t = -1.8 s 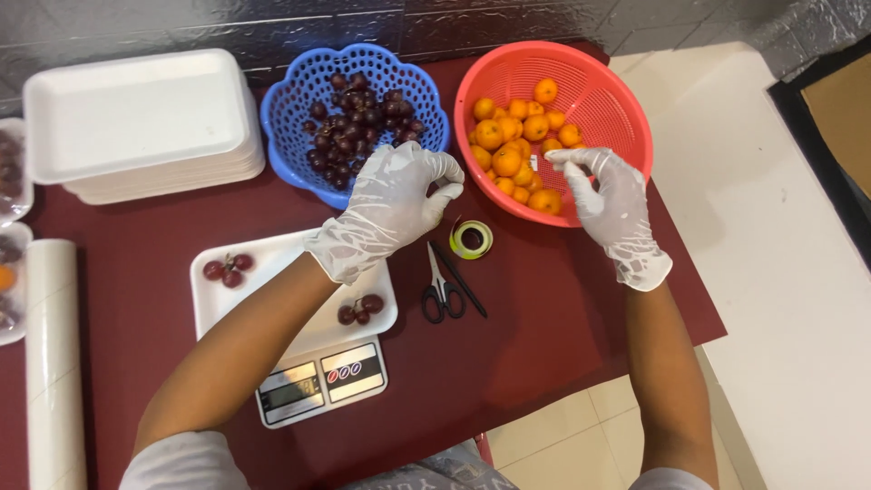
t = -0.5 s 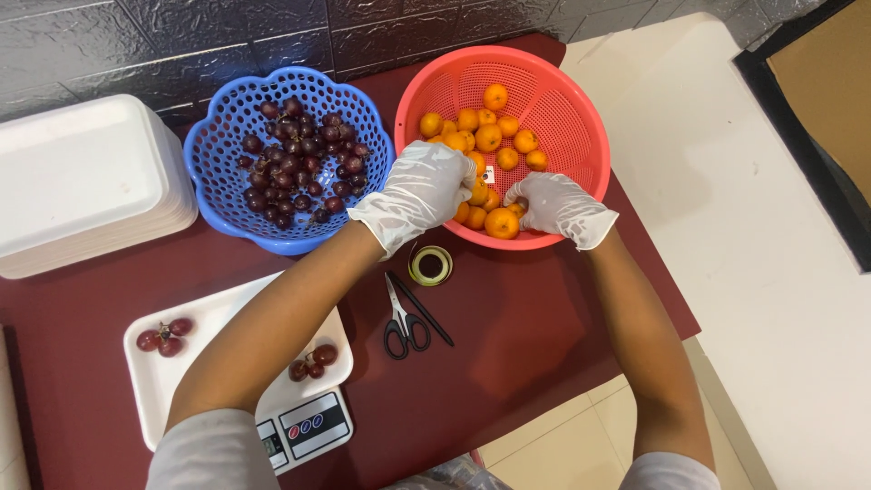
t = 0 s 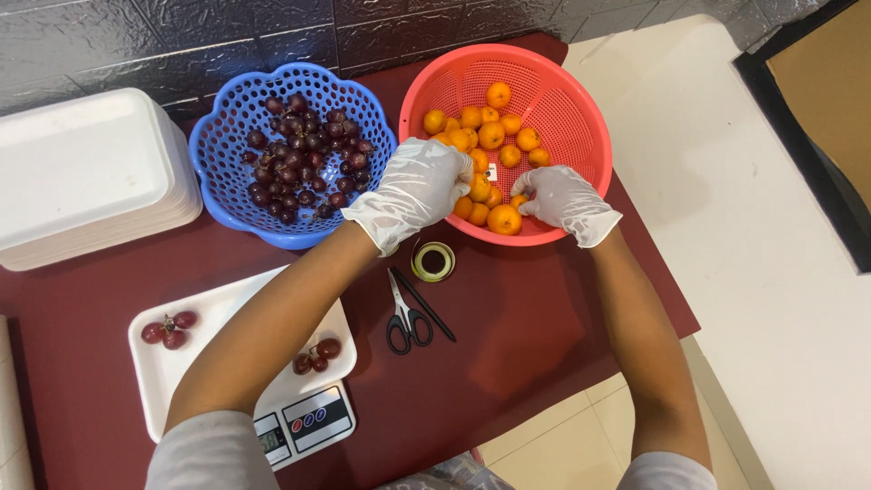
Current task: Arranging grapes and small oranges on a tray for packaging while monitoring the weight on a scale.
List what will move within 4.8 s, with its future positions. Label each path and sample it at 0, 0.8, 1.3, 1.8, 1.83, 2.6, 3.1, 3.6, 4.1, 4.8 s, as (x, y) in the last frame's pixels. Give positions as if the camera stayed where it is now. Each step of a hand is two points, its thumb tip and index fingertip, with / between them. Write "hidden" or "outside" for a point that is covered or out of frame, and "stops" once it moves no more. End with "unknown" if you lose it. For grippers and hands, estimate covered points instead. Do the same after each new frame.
small orange: hidden hidden hidden (465, 212) (465, 212) (472, 214) (476, 211) (483, 195) (461, 182) (283, 275)
plump orange: (505, 219) (525, 203) (538, 185) hidden hidden hidden hidden hidden hidden (524, 199)
left hand: (467, 195)/(457, 180) (471, 207)/(473, 203) (466, 202)/(469, 202) (452, 207)/(453, 195) (453, 206)/(454, 196) (455, 198)/(459, 202) (450, 200)/(457, 208) (463, 198)/(468, 181) (443, 194)/(448, 166) (276, 294)/(272, 258)
right hand: (523, 214)/(522, 198) (521, 195)/(521, 186) (536, 171)/(538, 167) (489, 223)/(494, 208) (488, 224)/(494, 208) (480, 233)/(493, 209) (483, 230)/(482, 198) (493, 214)/(488, 180) (461, 203)/(465, 163) (288, 300)/(278, 256)

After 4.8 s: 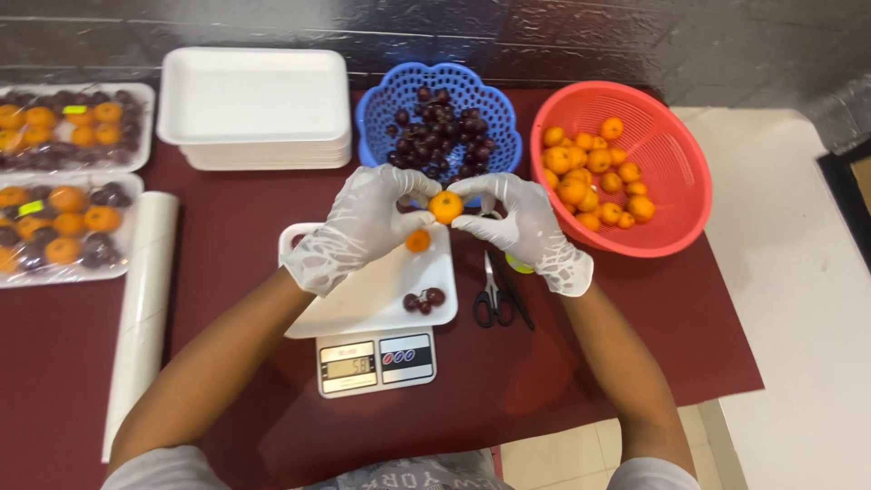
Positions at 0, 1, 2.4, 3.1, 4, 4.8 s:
small orange: (446, 207) (318, 303) stops
left hand: (432, 223)/(437, 193) (293, 327)/(294, 303) (288, 333)/(288, 304) (267, 291)/(270, 284) (282, 298)/(282, 289) (348, 218)/(346, 207)
right hand: (449, 226)/(453, 188) (324, 320)/(330, 285) (311, 327)/(301, 290) (350, 288)/(339, 265) (355, 278)/(348, 260) (465, 150)/(463, 130)

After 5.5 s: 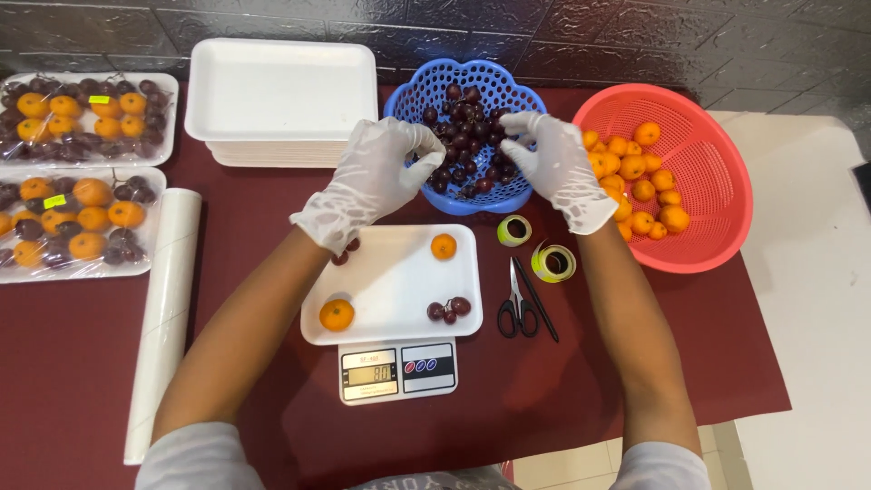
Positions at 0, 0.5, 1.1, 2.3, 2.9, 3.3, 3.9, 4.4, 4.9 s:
left hand: (440, 160)/(440, 153) (418, 166)/(433, 166) (408, 167)/(418, 159) (412, 159)/(413, 166) (413, 162)/(415, 164) (430, 156)/(433, 153) (433, 146)/(427, 142) (411, 151)/(415, 149) (412, 149)/(413, 148)
right hand: (504, 147)/(501, 125) (457, 171)/(449, 166) (445, 173)/(434, 146) (467, 161)/(473, 151) (458, 180)/(461, 169) (482, 168)/(486, 162) (474, 154)/(468, 140) (481, 158)/(481, 147) (446, 148)/(457, 143)

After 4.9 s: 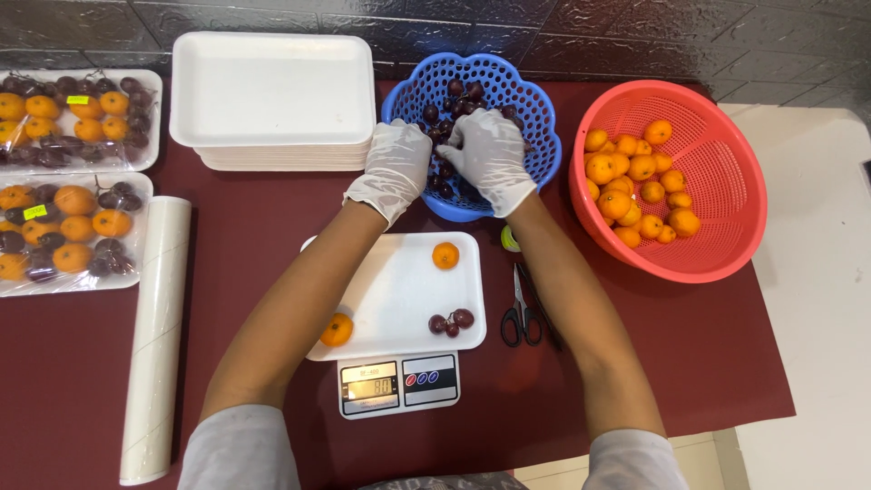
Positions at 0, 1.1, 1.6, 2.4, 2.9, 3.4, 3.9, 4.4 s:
pair of dark grapes: hidden (457, 188) (424, 259) (426, 266) stops
left hand: (410, 150)/(411, 150) (422, 179)/(428, 171) (391, 279)/(394, 261) (411, 272)/(409, 254) (405, 267)/(403, 254) (398, 238)/(397, 228) (433, 150)/(427, 149) (432, 129)/(435, 127)
right hand: (446, 151)/(458, 146) (454, 184)/(460, 177) (425, 268)/(431, 260) (434, 276)/(439, 268) (444, 269)/(453, 256) (471, 252)/(477, 244) (503, 100)/(498, 86) (443, 99)/(457, 81)

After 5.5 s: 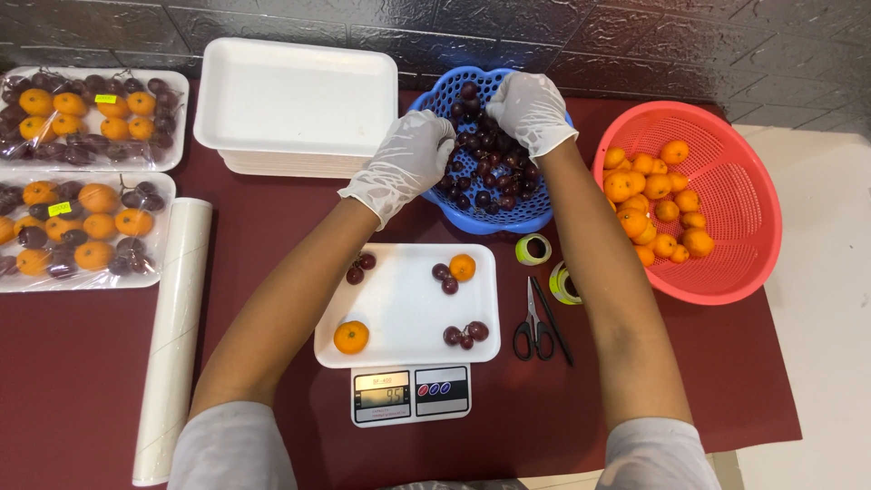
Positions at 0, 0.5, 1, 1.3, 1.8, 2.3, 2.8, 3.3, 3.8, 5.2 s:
pair of dark grapes: hidden hidden hidden hidden hidden hidden (467, 170) (417, 274) (373, 323) (369, 328)
left hand: (449, 143)/(450, 144) (449, 143)/(453, 145) (443, 141)/(445, 142) (446, 142)/(449, 142) (445, 147)/(444, 148) (448, 147)/(447, 146) (434, 172)/(436, 171) (392, 271)/(395, 254) (348, 323)/(351, 303) (339, 352)/(340, 320)
right hand: (491, 107)/(494, 113) (484, 120)/(488, 113) (446, 101)/(448, 89) (460, 145)/(459, 113) (482, 132)/(482, 123) (480, 141)/(483, 132) (477, 171)/(476, 163) (420, 276)/(426, 271) (382, 326)/(386, 319) (383, 347)/(386, 314)

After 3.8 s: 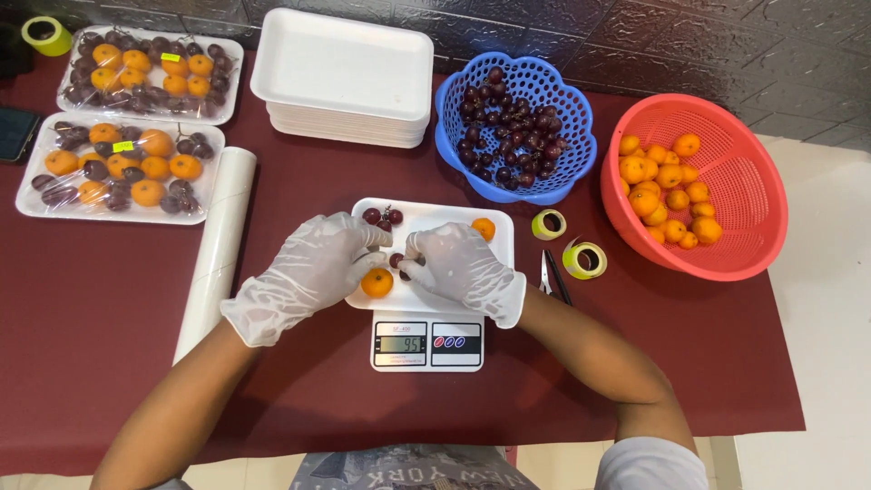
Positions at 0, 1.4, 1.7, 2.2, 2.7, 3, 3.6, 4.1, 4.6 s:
left hand: (380, 259)/(383, 243) (370, 285)/(371, 260) (366, 289)/(366, 264) (360, 283)/(366, 260) (369, 301)/(373, 267) (366, 305)/(368, 269) stops
right hand: (410, 268)/(413, 265) (408, 288)/(412, 261) (407, 282)/(403, 261) (404, 288)/(412, 259) (401, 292)/(398, 263) (400, 289)/(389, 261) (391, 293)/(405, 261) (394, 300)/(404, 258) (406, 293)/(403, 259)

